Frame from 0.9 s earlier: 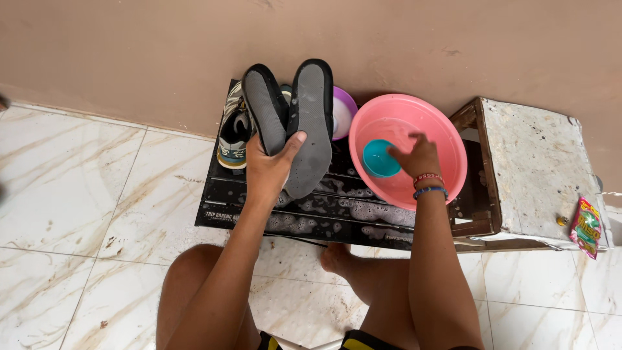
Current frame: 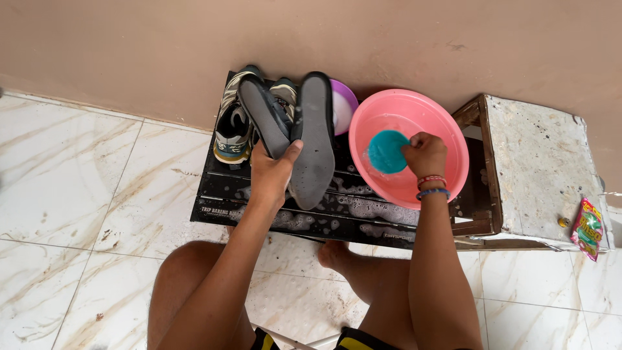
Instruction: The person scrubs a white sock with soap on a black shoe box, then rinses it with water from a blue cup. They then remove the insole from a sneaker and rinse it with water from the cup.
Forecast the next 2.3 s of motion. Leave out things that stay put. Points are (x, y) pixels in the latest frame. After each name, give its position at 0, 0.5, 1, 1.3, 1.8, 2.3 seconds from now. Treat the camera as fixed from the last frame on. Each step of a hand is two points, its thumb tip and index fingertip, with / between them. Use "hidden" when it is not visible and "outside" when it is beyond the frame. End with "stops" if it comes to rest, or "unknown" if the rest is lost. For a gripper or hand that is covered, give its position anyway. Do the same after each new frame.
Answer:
pair of gray and black insoles: (299, 136) (331, 173) (331, 178) (331, 173) (315, 143) (314, 137)
blue plastic cup: (388, 152) (386, 114) (358, 121) (348, 116) (409, 144) (398, 164)
left hand: (301, 141)/(290, 131) (328, 177)/(321, 159) (330, 179)/(327, 160) (328, 175)/(327, 160) (319, 152)/(312, 141) (317, 149)/(311, 138)
right hand: (412, 151)/(410, 149) (410, 128)/(421, 130) (390, 131)/(398, 135) (380, 126)/(387, 137) (430, 152)/(432, 151) (329, 176)/(325, 166)

